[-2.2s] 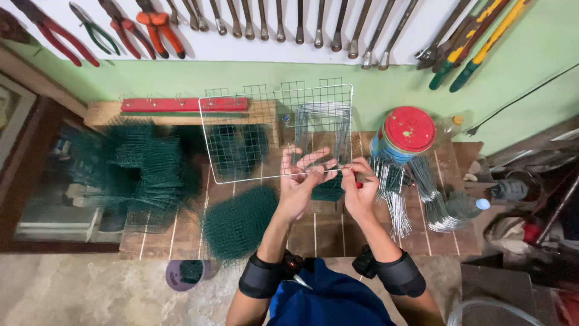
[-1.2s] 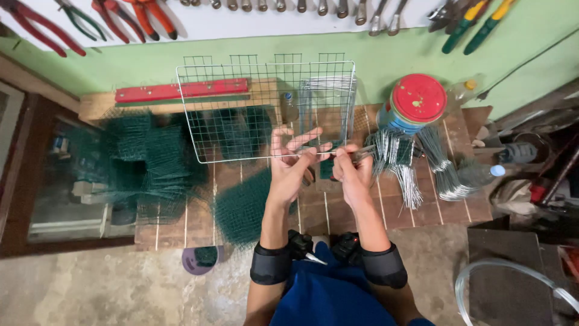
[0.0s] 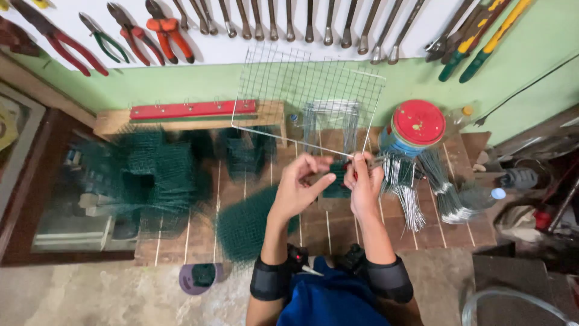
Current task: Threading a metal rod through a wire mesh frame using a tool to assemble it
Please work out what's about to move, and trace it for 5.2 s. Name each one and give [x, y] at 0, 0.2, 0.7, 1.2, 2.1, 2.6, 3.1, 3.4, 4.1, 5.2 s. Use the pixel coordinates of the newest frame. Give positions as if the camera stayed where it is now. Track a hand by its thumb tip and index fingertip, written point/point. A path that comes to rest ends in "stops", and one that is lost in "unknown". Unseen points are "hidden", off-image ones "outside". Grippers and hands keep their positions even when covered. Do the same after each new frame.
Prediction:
green wire mesh panel with silver frame: [306, 103] [294, 107] [282, 121] [275, 112] [278, 119] [279, 119] [269, 125] [269, 127] [278, 121] [274, 123]
red-handled long-nose pliers: [369, 164] [364, 163] [354, 162] [350, 166] [355, 164] [357, 165] [354, 168] [351, 167] [356, 169] [350, 174]
left hand: [331, 178]/[315, 169] [339, 174]/[330, 135] [328, 166]/[321, 138] [324, 160]/[319, 142] [326, 172]/[318, 141] [323, 169]/[315, 139] [322, 167]/[313, 145] [320, 164]/[315, 148] [321, 172]/[319, 144] [319, 171]/[313, 147]
right hand: [359, 154]/[351, 162] [352, 157]/[345, 163] [340, 157]/[335, 163] [335, 160]/[336, 167] [342, 160]/[337, 167] [344, 161]/[340, 169] [341, 162]/[337, 170] [337, 162]/[333, 170] [344, 161]/[339, 167] [337, 166]/[332, 172]

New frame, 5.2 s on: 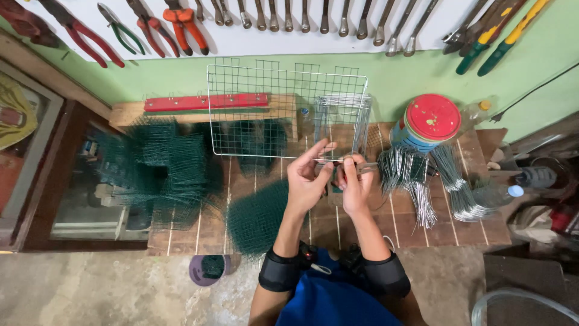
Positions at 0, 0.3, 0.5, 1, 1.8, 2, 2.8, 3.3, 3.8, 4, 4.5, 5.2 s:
green wire mesh panel with silver frame: [286, 115] [284, 115] [284, 116] [293, 118] [299, 120] [300, 119] [301, 121] [309, 121] [305, 116] [301, 115] [301, 118] [301, 123]
red-handled long-nose pliers: [362, 168] [358, 173] [358, 172] [367, 172] [373, 170] [372, 170] [372, 176] [380, 174] [376, 177] stops
left hand: [331, 164]/[326, 139] [327, 163]/[323, 142] [325, 162]/[320, 143] [325, 166]/[320, 139] [323, 170]/[311, 139] [323, 170]/[309, 138] [322, 163]/[312, 141] [325, 171]/[318, 141] [320, 164]/[310, 138] [313, 159]/[303, 137] [313, 162]/[305, 138] [322, 165]/[310, 141]
right hand: [348, 160]/[343, 165] [345, 164]/[341, 168] [343, 165]/[339, 170] [355, 163]/[349, 168] [363, 160]/[357, 166] [365, 161]/[357, 165] [361, 165]/[356, 170] [370, 163]/[368, 165] [367, 165]/[362, 168] [360, 166]/[355, 170] stops

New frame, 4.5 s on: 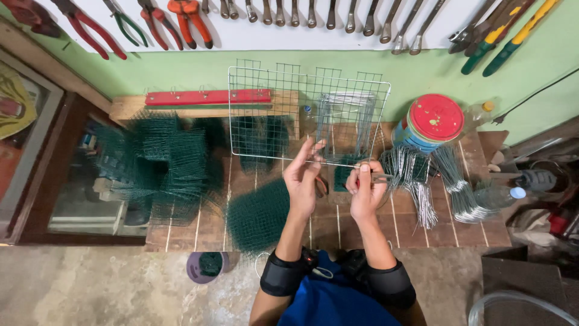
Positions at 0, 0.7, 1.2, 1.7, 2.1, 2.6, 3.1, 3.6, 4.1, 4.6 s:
green wire mesh panel with silver frame: [306, 118] [306, 123] [329, 114] [329, 112] [332, 117] [338, 120] [337, 120] [332, 122] [328, 125] [326, 126]
red-handled long-nose pliers: [375, 177] [376, 180] [400, 173] [397, 176] [397, 179] [402, 183] [400, 186] [398, 186] [395, 186] [394, 183]
left hand: [317, 162]/[310, 138] [326, 166]/[314, 142] [338, 168]/[332, 136] [336, 157]/[329, 134] [336, 162]/[331, 140] [337, 171]/[332, 140] [336, 169]/[328, 143] [331, 163]/[326, 142] [325, 165]/[324, 145] [325, 167]/[322, 146]
right hand: [366, 166]/[360, 171] [366, 168]/[360, 173] [390, 159]/[388, 162] [387, 162]/[384, 162] [387, 167]/[385, 166] [393, 171]/[390, 172] [392, 172]/[389, 174] [387, 173]/[385, 174] [387, 172]/[383, 173] [384, 170]/[381, 171]

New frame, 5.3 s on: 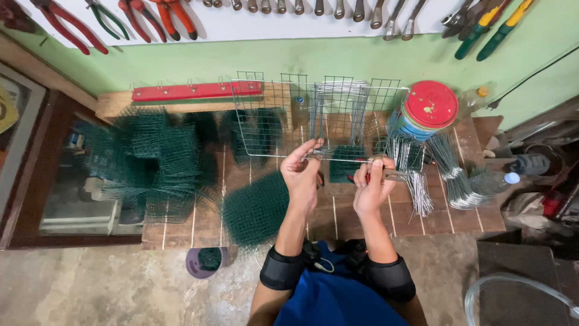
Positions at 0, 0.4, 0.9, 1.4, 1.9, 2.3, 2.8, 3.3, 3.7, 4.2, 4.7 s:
green wire mesh panel with silver frame: [318, 120] [333, 109] [341, 108] [341, 111] [338, 113] [334, 114] [334, 113] [350, 112] [353, 112] [357, 111] [346, 112]
red-handled long-nose pliers: [386, 175] [396, 172] [407, 169] [403, 172] [401, 173] [400, 173] [401, 173] [416, 171] [417, 172] [419, 174] [408, 177]
left hand: [317, 157]/[314, 139] [323, 159]/[313, 132] [327, 160]/[315, 132] [325, 157]/[312, 136] [322, 155]/[312, 136] [316, 155]/[308, 138] [316, 154]/[309, 136] [329, 163]/[320, 136] [329, 163]/[320, 137] [331, 161]/[317, 137] [319, 155]/[303, 136]
right hand: [379, 162]/[377, 162] [390, 157]/[387, 162] [401, 155]/[398, 161] [395, 158]/[393, 160] [393, 158]/[393, 161] [390, 159]/[388, 162] [391, 159]/[390, 161] [410, 158]/[408, 162] [411, 158]/[408, 163] [413, 159]/[410, 162] [402, 163]/[398, 166]

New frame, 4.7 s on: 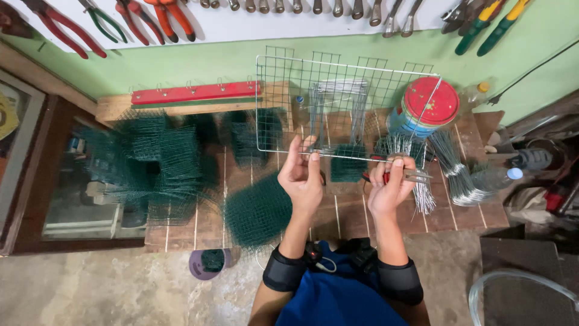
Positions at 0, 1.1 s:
red-handled long-nose pliers: [405, 175] [419, 172]
left hand: [315, 155]/[299, 136] [324, 162]/[314, 133]
right hand: [399, 161]/[396, 164] [415, 158]/[409, 161]

